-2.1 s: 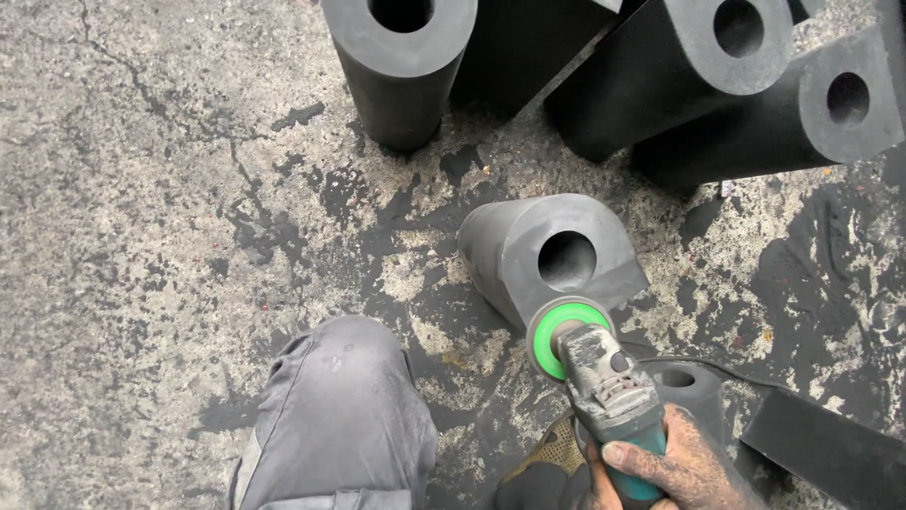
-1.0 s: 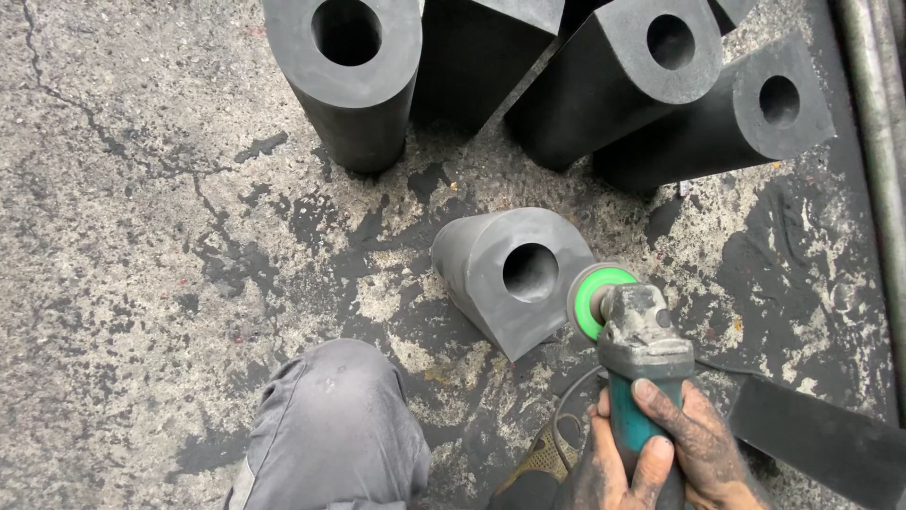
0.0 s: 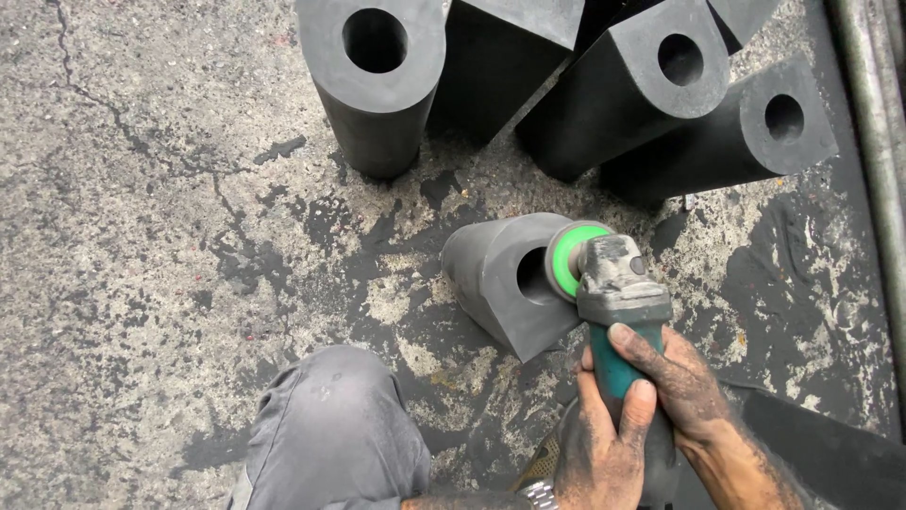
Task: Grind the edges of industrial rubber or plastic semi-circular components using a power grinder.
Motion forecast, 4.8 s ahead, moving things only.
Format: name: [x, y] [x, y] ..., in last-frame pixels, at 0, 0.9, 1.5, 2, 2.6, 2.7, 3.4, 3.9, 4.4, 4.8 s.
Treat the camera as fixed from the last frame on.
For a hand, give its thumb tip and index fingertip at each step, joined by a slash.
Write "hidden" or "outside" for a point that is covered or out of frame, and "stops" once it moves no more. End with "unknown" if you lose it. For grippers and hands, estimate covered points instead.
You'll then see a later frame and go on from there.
teal angle grinder with green disc: [624, 326] [601, 306] [574, 346] [576, 331] [605, 304] [587, 317] [625, 320] [564, 330] [564, 326] [549, 325]
left hand: [644, 377]/[591, 338] [624, 355]/[569, 323] [606, 386]/[555, 345] [602, 366]/[557, 334] [626, 353]/[561, 331] [610, 362]/[555, 336] [642, 367]/[596, 342] [565, 383]/[538, 350] [538, 361]/[509, 322] [518, 355]/[498, 318]
right hand: [616, 332]/[597, 342] [594, 302]/[582, 315] [570, 349]/[563, 338] [575, 325]/[568, 329] [600, 299]/[580, 317] [583, 315]/[568, 328] [630, 310]/[595, 320] [575, 347]/[542, 319] [571, 337]/[540, 314] [554, 334]/[526, 307]

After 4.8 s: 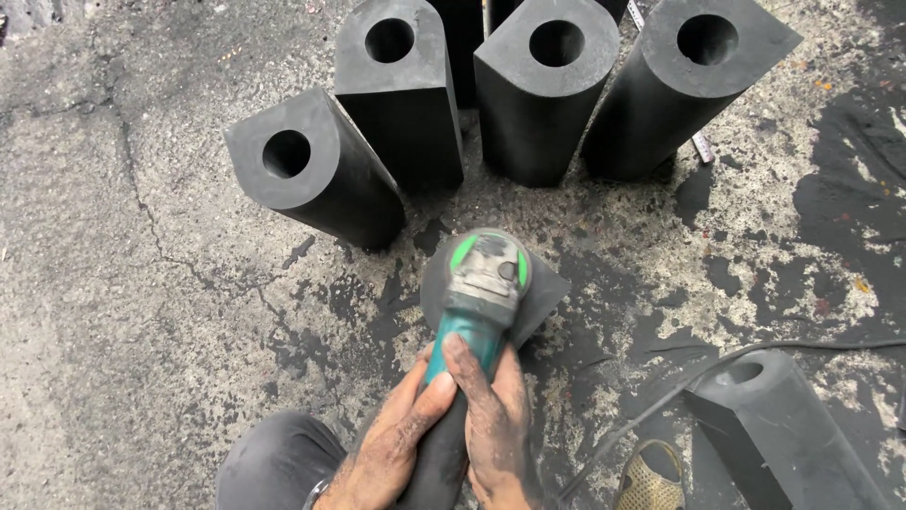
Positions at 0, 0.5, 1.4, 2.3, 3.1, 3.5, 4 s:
teal angle grinder with green disc: [471, 334] [479, 328] [581, 401] [502, 334] [572, 362] [485, 343] [514, 310]
left hand: [429, 371]/[443, 340] [444, 371]/[455, 340] [535, 432]/[537, 388] [485, 386]/[510, 361] [551, 417]/[550, 381] [459, 390]/[487, 348] [491, 359]/[506, 333]
right hand: [450, 343]/[450, 323] [460, 331]/[455, 318] [594, 402]/[555, 378] [513, 317]/[509, 331] [576, 354]/[556, 364] [482, 329]/[492, 332] [524, 302]/[526, 317]

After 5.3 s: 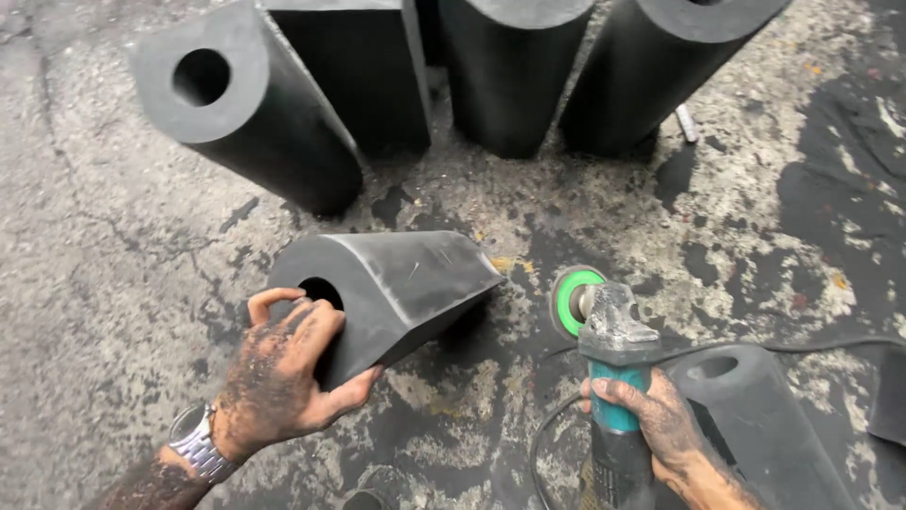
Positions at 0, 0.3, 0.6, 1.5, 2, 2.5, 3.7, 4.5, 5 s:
teal angle grinder with green disc: [617, 382] [604, 386] [618, 388] [610, 387] [598, 396] [591, 402] [611, 400] [495, 364] [409, 338]
black D-shaped rubber block with smooth end: [389, 295] [343, 340] [317, 361] [324, 344] [304, 360] [309, 350] [379, 152] [368, 171] [368, 171]
black D-shaped rubber block with rough end: [892, 399] [892, 399] [892, 399] [892, 399] [892, 399] [892, 399] [892, 399] [892, 399] outside
left hand: [376, 378]/[342, 333] [264, 427]/[260, 390] [231, 422]/[235, 398] [405, 362]/[391, 315] [346, 401]/[347, 334] [242, 401]/[187, 394] [399, 182]/[394, 121] unknown
right hand: [603, 390]/[595, 376] [588, 396]/[585, 376] [602, 391]/[598, 374] [598, 390]/[590, 376] [585, 405]/[579, 399] [576, 409]/[572, 402] [605, 410]/[595, 389] [728, 396]/[711, 357] outside

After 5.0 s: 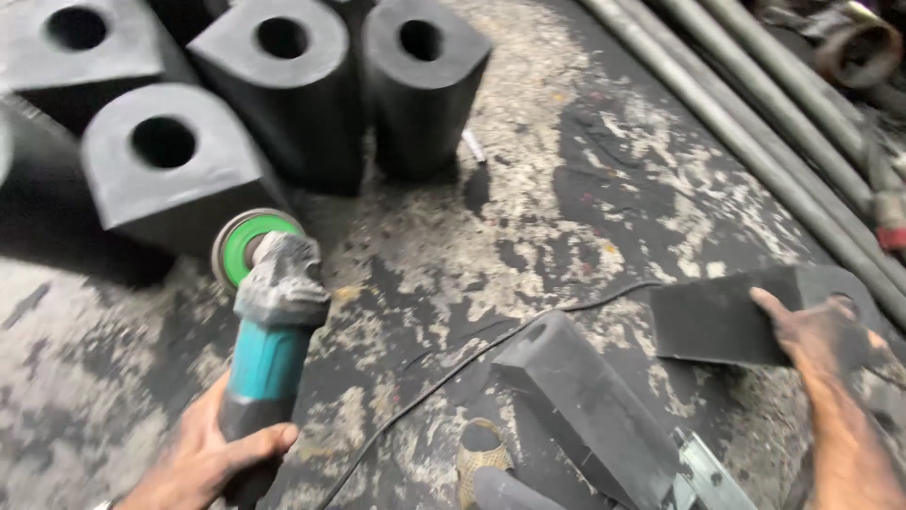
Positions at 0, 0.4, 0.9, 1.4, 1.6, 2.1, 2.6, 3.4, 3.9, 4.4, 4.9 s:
teal angle grinder with green disc: [270, 347] [179, 423] [147, 479] [95, 487] [229, 430] [550, 311] [531, 333] [496, 347] [478, 360] [496, 353] [482, 359]
black D-shaped rubber block with rough end: [757, 317] [668, 286] [265, 324] [121, 360] [121, 360] [121, 360] [165, 369] [120, 378] [144, 353] [24, 385] [4, 365]
left hand: [289, 437]/[267, 386] outside/[202, 443] outside/[186, 506] outside/[162, 505] outside/[239, 441] [445, 377]/[410, 303] [226, 447]/[180, 370] [172, 473]/[148, 373] [268, 355]/[267, 344] [62, 468]/[39, 394] [55, 441]/[7, 370]
right hand: [752, 302]/[822, 327] [722, 290]/[713, 279] [342, 385]/[347, 319] [318, 431]/[312, 368] [364, 489]/[361, 419] [523, 344]/[523, 317] [511, 364]/[507, 327] [479, 385]/[479, 347] [461, 396]/[459, 359] [484, 390]/[481, 358] [475, 393]/[469, 362]

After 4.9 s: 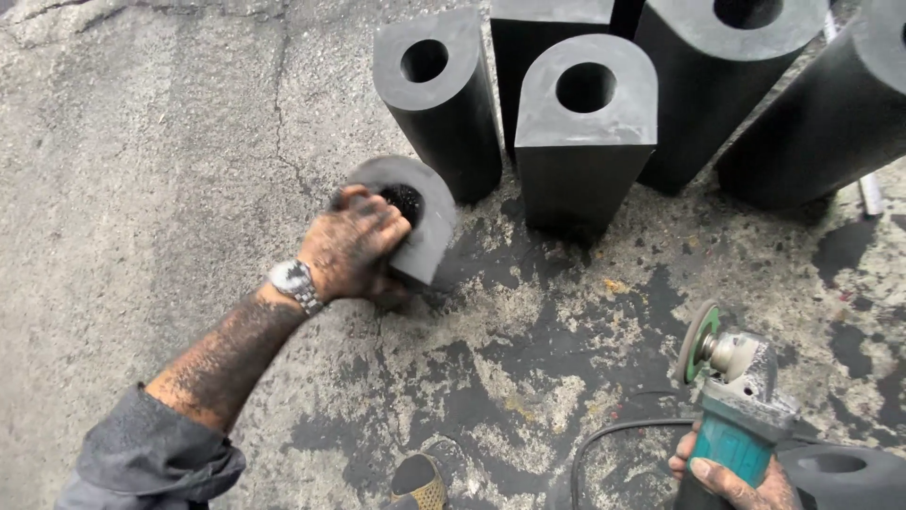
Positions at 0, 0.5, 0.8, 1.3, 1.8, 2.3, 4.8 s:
teal angle grinder with green disc: [733, 432] [833, 471] outside outside outside outside [783, 472]
black D-shaped rubber block with rough end: [396, 227] [439, 195] [452, 199] [429, 203] stops
dark grey D-shaped rubber block: [842, 479] [842, 479] [842, 479] outside outside [704, 301] [713, 216]
left hand: [400, 291]/[398, 231] [471, 203]/[425, 185] [488, 222]/[449, 198] outside/[827, 484] outside/[858, 500] [747, 291]/[674, 270] unknown
right hand: [708, 462]/[709, 424] [791, 501]/[783, 447] outside outside outside outside [750, 477]/[815, 491]

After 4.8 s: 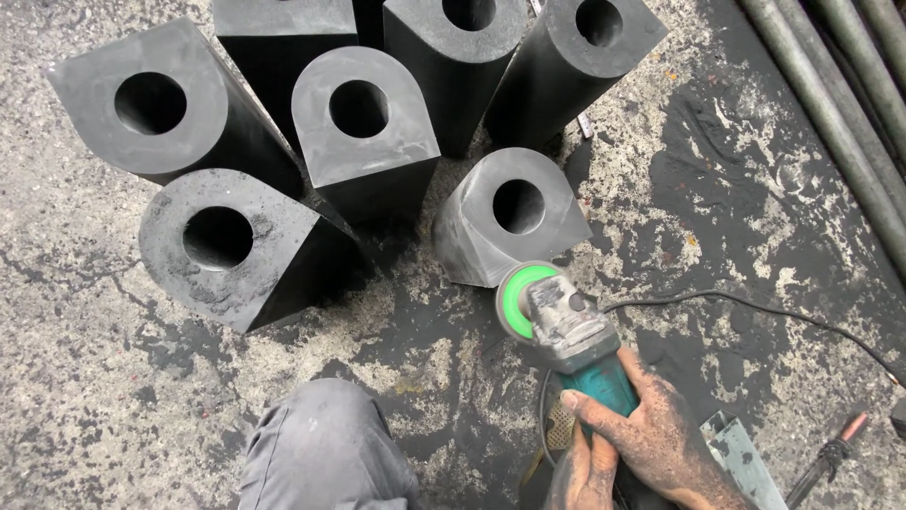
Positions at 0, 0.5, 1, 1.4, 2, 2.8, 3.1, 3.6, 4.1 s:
teal angle grinder with green disc: [592, 371] [597, 372] [618, 352] [621, 367] [637, 323] [636, 327] [646, 317] [634, 332] [617, 339]
right hand: [578, 392]/[608, 367] [575, 393]/[613, 366] [595, 367]/[617, 345] [595, 382]/[613, 362] [619, 335]/[628, 314] [619, 334]/[628, 319] [627, 324]/[635, 311] [621, 338]/[631, 319] [598, 342]/[614, 323]

